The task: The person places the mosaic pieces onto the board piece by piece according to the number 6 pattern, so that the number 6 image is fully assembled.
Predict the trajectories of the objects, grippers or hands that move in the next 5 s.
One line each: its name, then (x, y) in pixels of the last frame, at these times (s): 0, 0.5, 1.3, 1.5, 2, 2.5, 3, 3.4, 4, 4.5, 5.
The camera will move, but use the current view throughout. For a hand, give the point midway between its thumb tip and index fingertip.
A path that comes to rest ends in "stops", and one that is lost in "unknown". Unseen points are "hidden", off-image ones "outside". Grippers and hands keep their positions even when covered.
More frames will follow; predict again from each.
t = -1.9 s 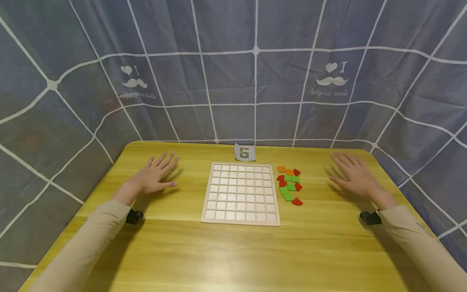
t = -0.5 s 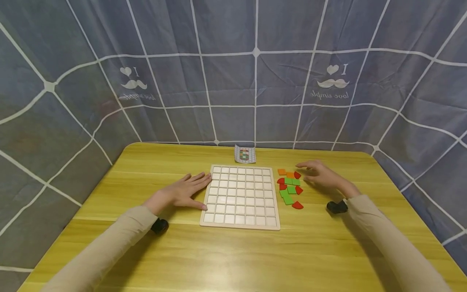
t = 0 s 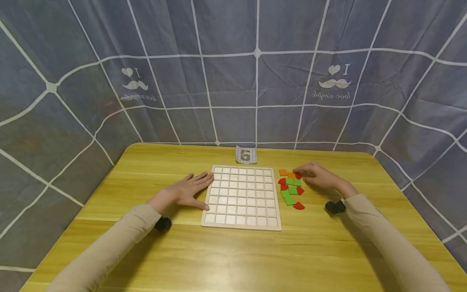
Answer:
red quarter-circle mosaic piece: (298, 176) (300, 175) (301, 175) (301, 175) (302, 174) (300, 172) (291, 171) (282, 171) (267, 170) (258, 172) (253, 175)
right hand: (296, 175) (297, 175) (299, 176) (298, 176) (300, 176) (296, 174) (287, 174) (279, 173) (263, 172) (255, 174) (249, 177)

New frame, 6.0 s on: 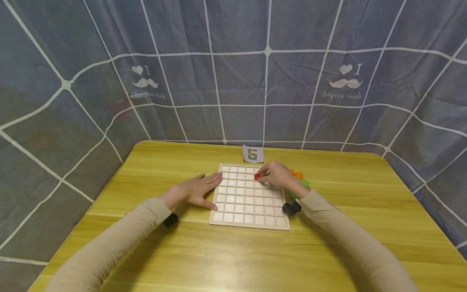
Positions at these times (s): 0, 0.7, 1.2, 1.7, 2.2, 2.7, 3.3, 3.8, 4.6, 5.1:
right hand: (255, 179) (254, 178) (263, 175) (281, 171) (296, 174) (300, 174) (297, 174) (297, 175) (297, 174) (291, 173)

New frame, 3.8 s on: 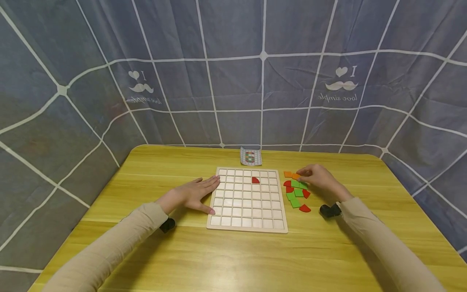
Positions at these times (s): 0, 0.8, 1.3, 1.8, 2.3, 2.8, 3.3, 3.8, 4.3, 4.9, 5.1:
orange square mosaic piece: (296, 176) (297, 175) (292, 174) (280, 172) (267, 173) (255, 175) (248, 178) stops
right hand: (295, 177) (295, 177) (289, 175) (278, 174) (265, 175) (253, 177) (246, 180) (245, 181) (245, 181) (253, 176) (259, 175)

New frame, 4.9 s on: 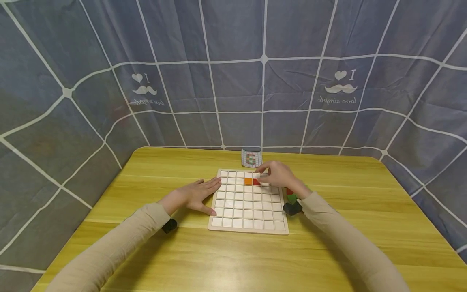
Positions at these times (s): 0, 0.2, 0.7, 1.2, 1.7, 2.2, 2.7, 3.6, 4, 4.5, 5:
red quarter-circle mosaic piece: (288, 185) (288, 185) (288, 185) (288, 185) (288, 185) (287, 184) (286, 184) (283, 178) (275, 176) (263, 176) (253, 176)
right hand: (254, 176) (260, 175) (275, 176) (284, 182) (288, 185) (287, 185) (286, 185) (281, 179) (274, 178) (261, 178) (251, 177)

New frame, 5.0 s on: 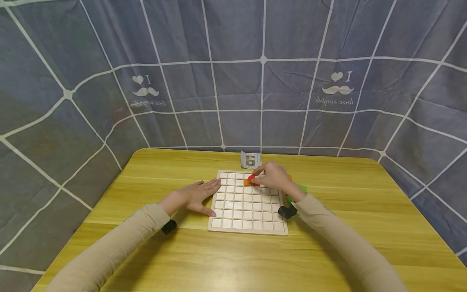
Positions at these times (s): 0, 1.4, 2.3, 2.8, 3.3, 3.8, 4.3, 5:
red quarter-circle mosaic piece: (251, 178) (239, 182) stops
right hand: (249, 179) (237, 183) (237, 184) (241, 179) (256, 176) (276, 179) (294, 183) (305, 188)

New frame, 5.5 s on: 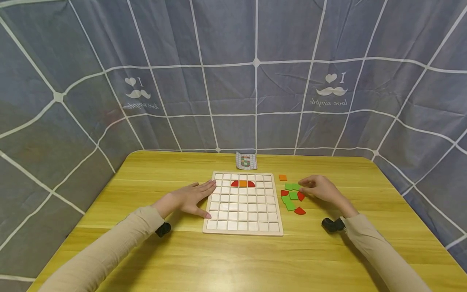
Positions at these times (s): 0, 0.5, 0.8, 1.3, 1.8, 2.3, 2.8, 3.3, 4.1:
green square mosaic piece: (297, 187) (296, 187) (295, 186) (294, 184) (286, 182) (272, 181) (258, 184) (242, 187) (234, 189)
right hand: (297, 187) (295, 187) (296, 187) (294, 184) (284, 182) (271, 183) (256, 186) (240, 189) (233, 190)

